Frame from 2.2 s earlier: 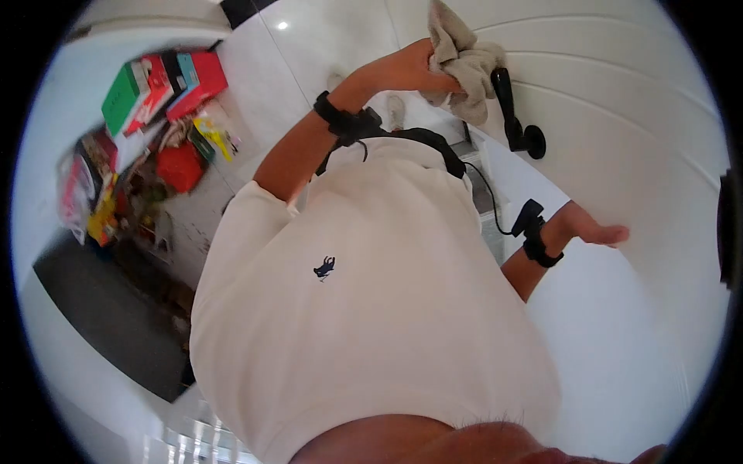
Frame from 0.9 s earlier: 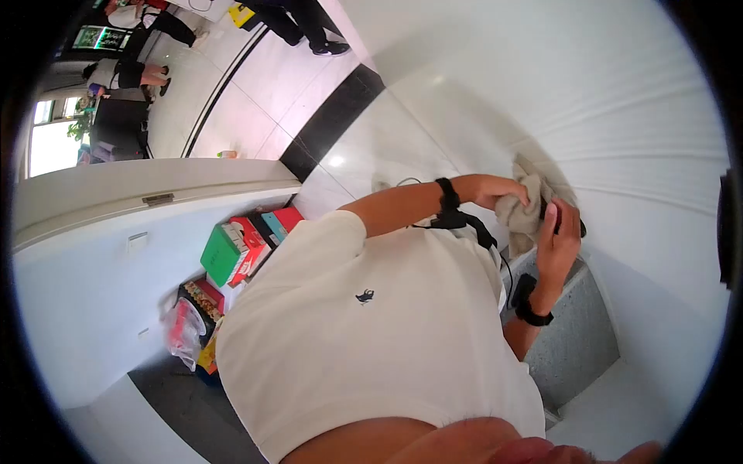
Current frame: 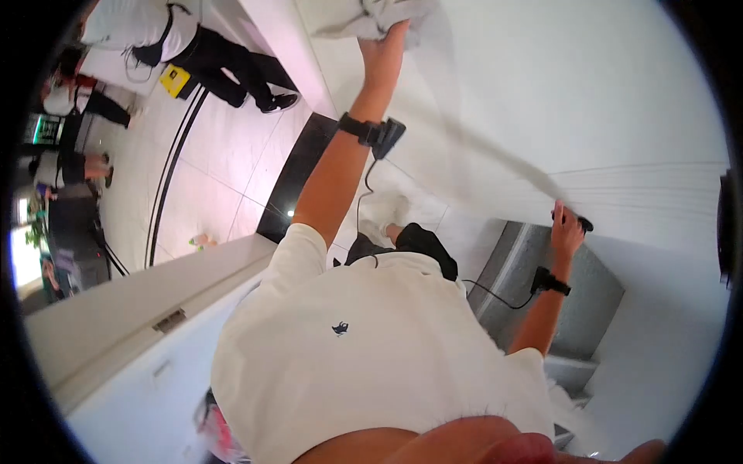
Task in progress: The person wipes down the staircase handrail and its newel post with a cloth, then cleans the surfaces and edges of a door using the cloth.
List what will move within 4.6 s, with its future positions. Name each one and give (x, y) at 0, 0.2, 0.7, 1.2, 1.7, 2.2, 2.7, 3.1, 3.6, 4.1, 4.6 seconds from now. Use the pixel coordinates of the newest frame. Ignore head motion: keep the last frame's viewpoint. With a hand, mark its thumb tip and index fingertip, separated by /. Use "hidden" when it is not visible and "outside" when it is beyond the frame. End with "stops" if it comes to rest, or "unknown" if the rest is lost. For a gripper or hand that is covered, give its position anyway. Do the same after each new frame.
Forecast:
grey-beige cloth: (381, 16) (455, 50) (369, 68) (320, 56) (382, 109) (298, 45) (239, 119) (188, 165) (147, 233) (125, 307) (124, 285)
white door with black handle: (546, 104) (545, 110) (505, 92) (481, 89) (471, 49) (411, 14) (41, 260) stops
left hand: (410, 31)/(394, 11) (471, 63)/(458, 27) (383, 69)/(375, 66) (318, 47)/(312, 48) (369, 97)/(374, 104) (304, 39)/(311, 43) (244, 133)/(243, 115) (189, 183)/(191, 187) (48, 224)/(32, 225) (48, 275)/(46, 284) (52, 297)/(48, 308)
right hand: (559, 202)/(559, 213) (560, 200)/(559, 219) (565, 199)/(564, 212) (564, 199)/(561, 217) (565, 198)/(558, 222) (550, 190)/(549, 211) (287, 133)/(284, 111) (196, 157)/(190, 154) (149, 225)/(142, 230) (129, 302)/(116, 309) (134, 290)/(113, 286)

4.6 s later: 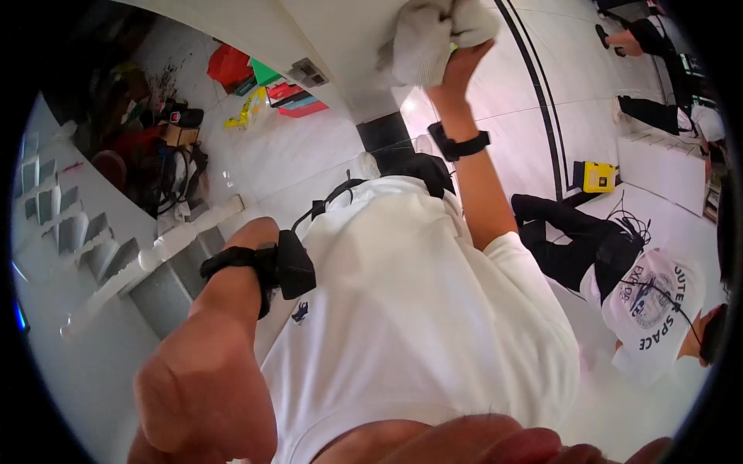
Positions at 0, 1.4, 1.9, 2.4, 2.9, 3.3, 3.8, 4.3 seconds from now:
grey-beige cloth: (432, 35) (468, 16) (494, 14) (475, 27) (442, 70) (448, 61) (435, 58) (345, 32)
right hand: (409, 42)/(454, 15) (465, 22)/(473, 1) (487, 10)/outside (471, 22)/(473, 6) (445, 65)/(446, 48) (458, 55)/(461, 43) (437, 72)/(447, 50) (368, 46)/(360, 40)

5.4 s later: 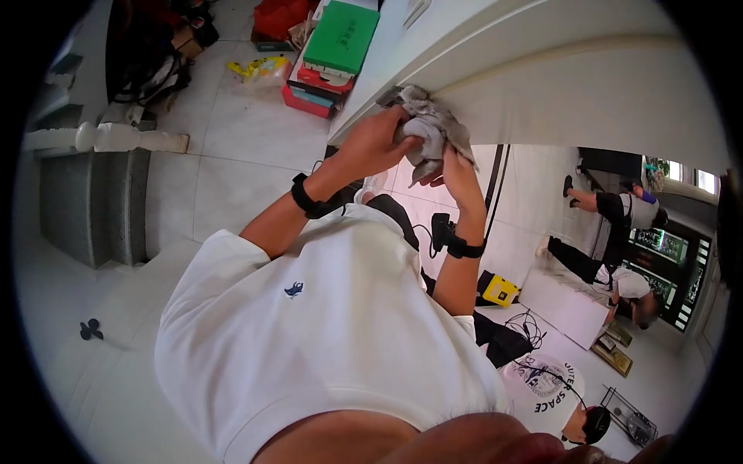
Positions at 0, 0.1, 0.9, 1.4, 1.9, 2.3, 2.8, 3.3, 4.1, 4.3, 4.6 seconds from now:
grey-beige cloth: (430, 130) (440, 131) (379, 134) (367, 130) (406, 148) (432, 159) (497, 152) (503, 134) (495, 160) (473, 153) (519, 144)
left hand: (416, 141)/(407, 122) (424, 147)/(409, 131) (367, 148)/(366, 123) (373, 124)/(380, 119) (392, 166)/(373, 150) (402, 164)/(377, 160) (456, 175)/(459, 148) (474, 151)/(470, 144) (478, 165)/(500, 158) (461, 166)/(473, 146) (446, 172)/(428, 156)
right hand: (449, 139)/(432, 149) (462, 137)/(445, 148) (375, 154)/(387, 145) (375, 154)/(383, 143) (427, 159)/(432, 165) (467, 167)/(468, 170) (511, 191)/(514, 178) (496, 154)/(500, 148) (486, 156)/(504, 142) (468, 156)/(481, 143) (515, 157)/(524, 144)

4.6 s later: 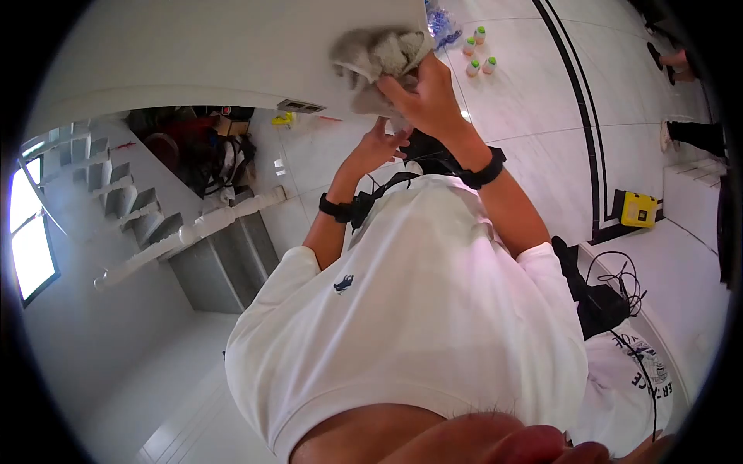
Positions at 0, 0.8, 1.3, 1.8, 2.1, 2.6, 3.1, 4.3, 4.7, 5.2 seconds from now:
grey-beige cloth: (377, 64) (385, 94) (435, 85) (432, 90) (423, 81) (449, 88) (430, 89) (359, 126) (347, 125) (361, 144)
left hand: (402, 129)/(391, 120) (376, 116)/(362, 84) (276, 111)/(284, 93) (156, 92)/(158, 81) (156, 108)/(159, 90) (151, 118)/(148, 102) (159, 111)/(152, 99) (343, 134)/(346, 128) (344, 131)/(345, 120) (362, 161)/(370, 155)
right hand: (384, 81)/(392, 53) (391, 152)/(382, 97) (432, 88)/(434, 63) (427, 92)/(431, 71) (424, 101)/(422, 77) (443, 88)/(437, 74) (423, 93)/(428, 73) (360, 133)/(362, 120) (348, 132)/(343, 121) (366, 163)/(356, 146)

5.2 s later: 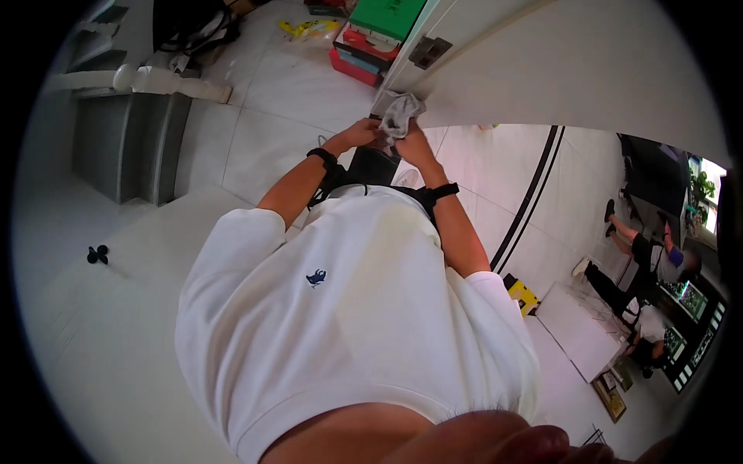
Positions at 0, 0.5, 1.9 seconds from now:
grey-beige cloth: (399, 115) (398, 126) (490, 81)
left hand: (385, 129)/(390, 128) (376, 141)/(390, 133) (424, 25)/(472, 27)
right hand: (395, 135)/(397, 114) (383, 137)/(394, 111) (468, 86)/(473, 82)

